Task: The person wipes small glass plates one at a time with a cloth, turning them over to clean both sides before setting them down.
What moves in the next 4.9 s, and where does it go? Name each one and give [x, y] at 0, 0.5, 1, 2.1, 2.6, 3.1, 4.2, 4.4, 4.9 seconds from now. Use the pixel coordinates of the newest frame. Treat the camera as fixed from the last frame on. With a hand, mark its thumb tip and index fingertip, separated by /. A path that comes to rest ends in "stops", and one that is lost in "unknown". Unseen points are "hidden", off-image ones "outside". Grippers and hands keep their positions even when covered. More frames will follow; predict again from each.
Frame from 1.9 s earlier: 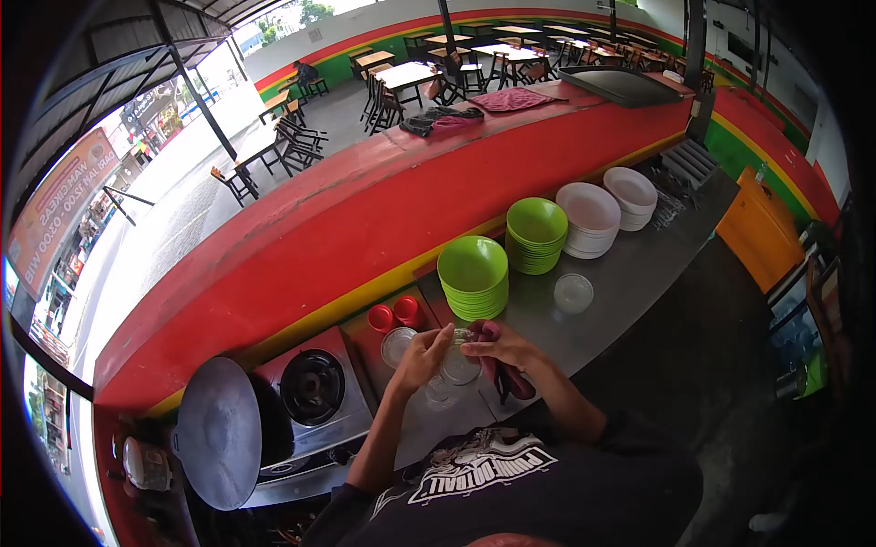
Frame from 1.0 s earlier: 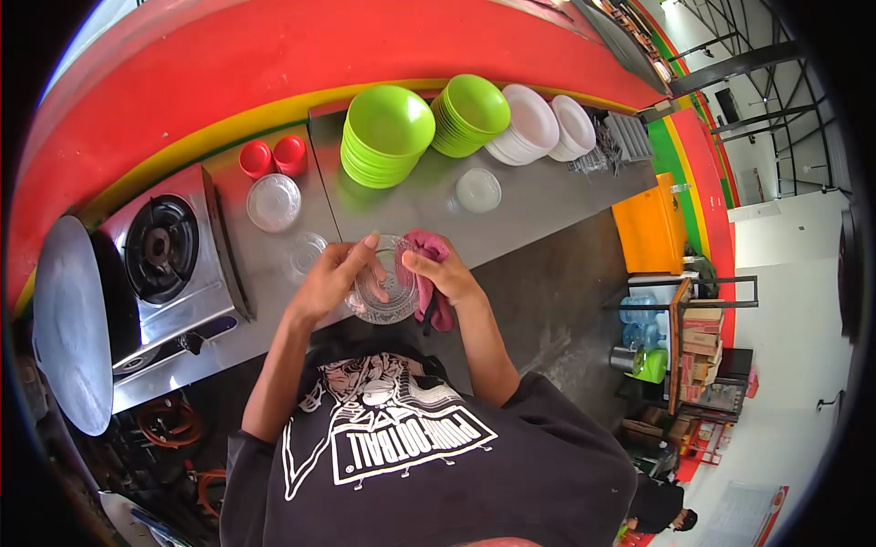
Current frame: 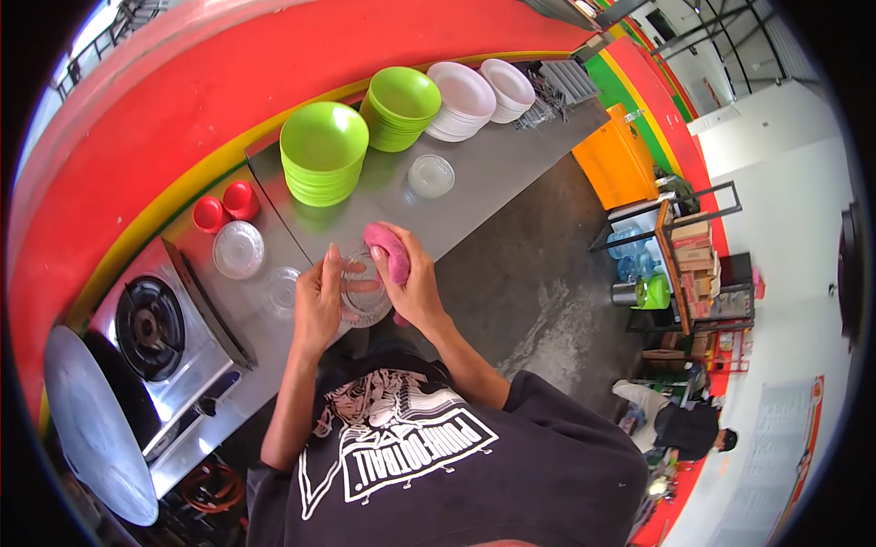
pink cloth: [389, 254] [440, 279] [458, 293] [485, 201] [473, 196] [465, 195] [451, 220] [408, 238] [323, 297]
small clear glass plate: [359, 286] [389, 257] [441, 258] [448, 172] [435, 172] stops
left hand: [334, 248]/[357, 267] [364, 223]/[382, 250] [451, 247]/[435, 252] [447, 166]/[426, 153] [426, 160]/[411, 158] [425, 162]/[418, 153] [355, 209]/[351, 203] [312, 250]/[307, 241] [277, 306]/[262, 307]
right hand: [376, 251]/[382, 225] [459, 243]/[434, 249] [476, 240]/[453, 266] [474, 171]/[471, 175] [455, 168]/[461, 180] [448, 169]/[454, 179] [444, 198]/[440, 200] [399, 214]/[398, 212] [298, 288]/[303, 266]

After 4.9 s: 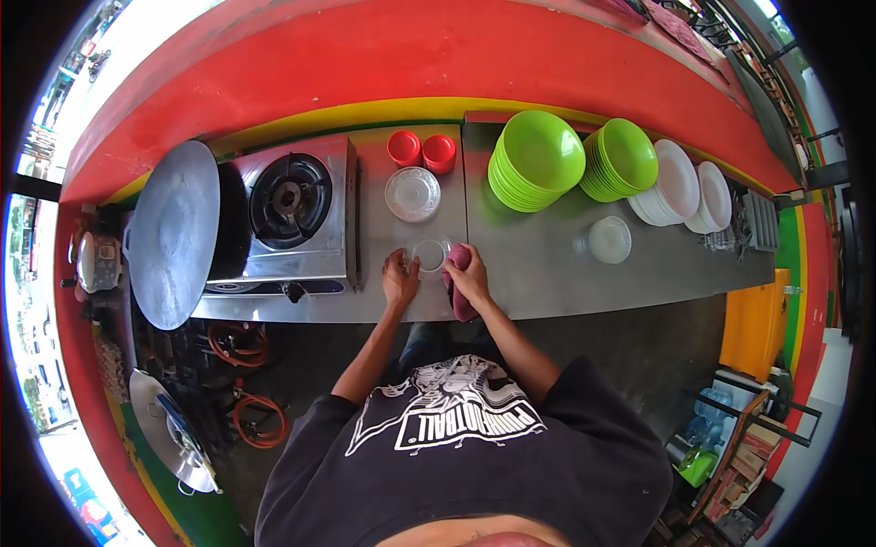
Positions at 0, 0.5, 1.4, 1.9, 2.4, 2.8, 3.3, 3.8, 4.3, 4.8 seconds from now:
pink cloth: [460, 280] [474, 282] [563, 254] [595, 273] [611, 270] [600, 269] [536, 292] [504, 300] [544, 274] [551, 289]
small clear glass plate: [428, 254] [453, 251] [523, 258] [575, 257] [598, 249] [600, 246] [540, 251] [521, 256] [530, 255] [563, 259]
left hand: [415, 260]/[402, 251] [441, 250]/[432, 254] [516, 235]/[544, 234] [582, 242]/[594, 236] [595, 231]/[615, 231] [589, 225]/[614, 229] [527, 228]/[555, 229] [506, 230]/[543, 234] [522, 226]/[566, 243] [554, 231]/[594, 243]
right hand: [445, 260]/[460, 244] [472, 256]/[479, 250] [551, 256]/[564, 238] [587, 276]/[598, 250] [605, 278]/[614, 250] [589, 283]/[606, 247] [523, 300]/[544, 269] [493, 311]/[509, 281] [535, 279]/[556, 252] [541, 297]/[555, 268]

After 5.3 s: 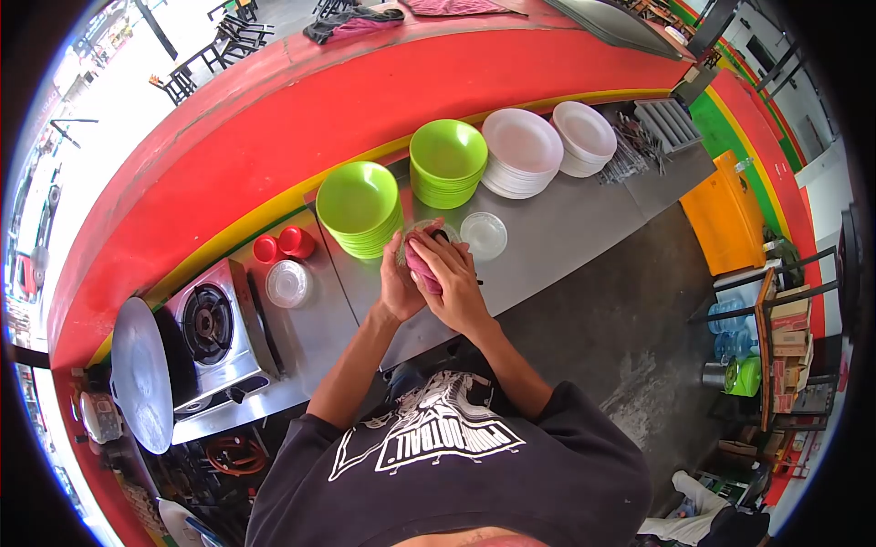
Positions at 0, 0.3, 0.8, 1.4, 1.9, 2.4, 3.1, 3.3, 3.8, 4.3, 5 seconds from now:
pink cloth: [423, 267] [479, 233] [507, 205] [524, 195] [534, 186] [532, 173] [521, 200] [519, 217] [565, 221] [558, 248] [545, 209]
small clear glass plate: [428, 246] [492, 208] [513, 182] [525, 174] [527, 172] [509, 157] [498, 165] [495, 173] [508, 191] [548, 194] [518, 191]
left hand: [395, 232]/[443, 221] [458, 188]/[501, 181] [484, 163]/[521, 157] [501, 152]/[535, 150] [511, 153]/[544, 152] [496, 134]/[522, 129] [485, 141]/[509, 138] [481, 143]/[513, 145] [494, 152]/[522, 156] [541, 175]/[547, 190] [504, 176]/[517, 178]
right hand: [418, 275]/[414, 240] [473, 245]/[471, 211] [501, 217]/[498, 183] [517, 208]/[514, 177] [524, 190]/[529, 161] [524, 180]/[531, 153] [509, 216]/[513, 174] [510, 232]/[515, 194] [549, 214]/[563, 193] [574, 204]/[563, 201] [529, 210]/[538, 186]

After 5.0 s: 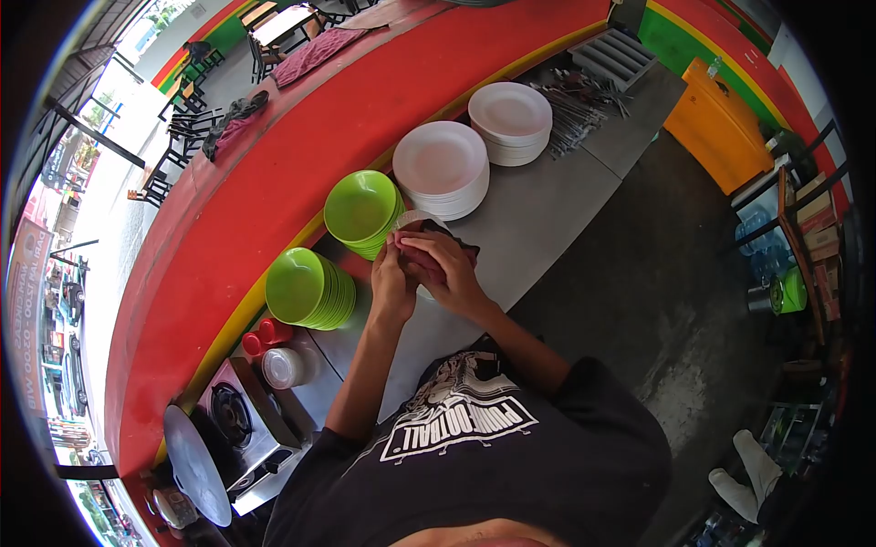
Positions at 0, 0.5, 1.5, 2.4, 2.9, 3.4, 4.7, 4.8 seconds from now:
pink cloth: [427, 260] [466, 283] [479, 293] [432, 301] [318, 371] [321, 393] [267, 400] [250, 402]
small clear glass plate: [418, 235] [410, 257] [431, 270] stops
small clear glass plate: [282, 368] [282, 368] [282, 368] [282, 368] [282, 368] [282, 368] [278, 386] [278, 393]
left hand: [384, 236]/[405, 226] [397, 250]/[404, 241] [443, 291]/[443, 265] [380, 346]/[341, 327] [331, 410]/[301, 403] [290, 389]/[255, 388] [253, 401]/[263, 378] [251, 406]/[260, 383]
right hand: [411, 268]/[408, 240] [455, 239]/[450, 247] [461, 256]/[459, 268] [444, 269]/[442, 264] [312, 343]/[313, 344] [331, 399]/[316, 385] [260, 402]/[262, 383] [250, 408]/[247, 387]

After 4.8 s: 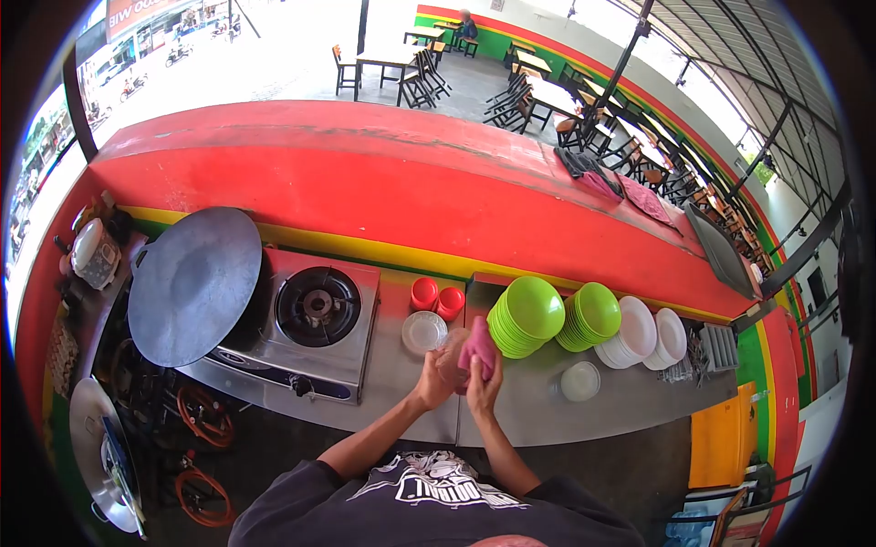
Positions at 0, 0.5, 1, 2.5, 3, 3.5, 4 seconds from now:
pink cloth: [478, 351] [464, 349] [454, 368] [498, 363] [513, 380] [517, 373] [512, 371]
small clear glass plate: [454, 358] [459, 353] [464, 347] [473, 377] [495, 378] [496, 370] [491, 380]
left hand: [440, 347]/[466, 340] [446, 342]/[471, 338] [433, 346]/[461, 346] [469, 363]/[485, 363] [503, 378]/[506, 377] [499, 371]/[506, 365] [497, 377]/[499, 377]
right hand: [476, 356]/[487, 338] [461, 361]/[476, 336] [447, 384]/[458, 359] [497, 360]/[499, 343] [540, 365]/[524, 353] [544, 356]/[527, 343] [528, 352]/[516, 349]

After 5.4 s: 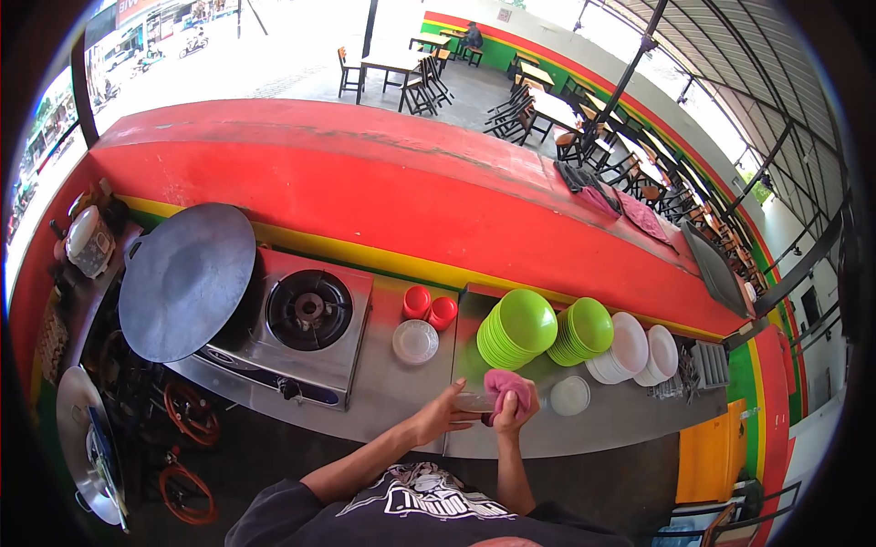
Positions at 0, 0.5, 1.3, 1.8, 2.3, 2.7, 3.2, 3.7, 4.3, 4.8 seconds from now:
pink cloth: [508, 391] [509, 380] [532, 422] [573, 382] [584, 386] [609, 375] [598, 384] [601, 406] [547, 442] [549, 436]
small clear glass plate: [475, 402] [476, 405] [509, 413] [545, 386] [589, 365] [612, 370] [595, 365] [569, 395] [527, 417] [536, 409]
left hand: [461, 379]/[481, 396] [461, 400]/[467, 398] [497, 380]/[515, 411] [531, 356]/[555, 364] [581, 341]/[595, 348] [600, 353]/[615, 361] [587, 353]/[594, 348] [562, 374]/[568, 378] [520, 405]/[516, 408] [529, 408]/[521, 420]
right hand: [512, 390]/[503, 384] [520, 384]/[506, 371] [533, 409]/[535, 403] [558, 390]/[583, 373] [573, 396]/[588, 376] [603, 384]/[615, 363] [595, 394]/[599, 381] [609, 388]/[599, 385] [543, 416]/[541, 427] [553, 410]/[550, 422]

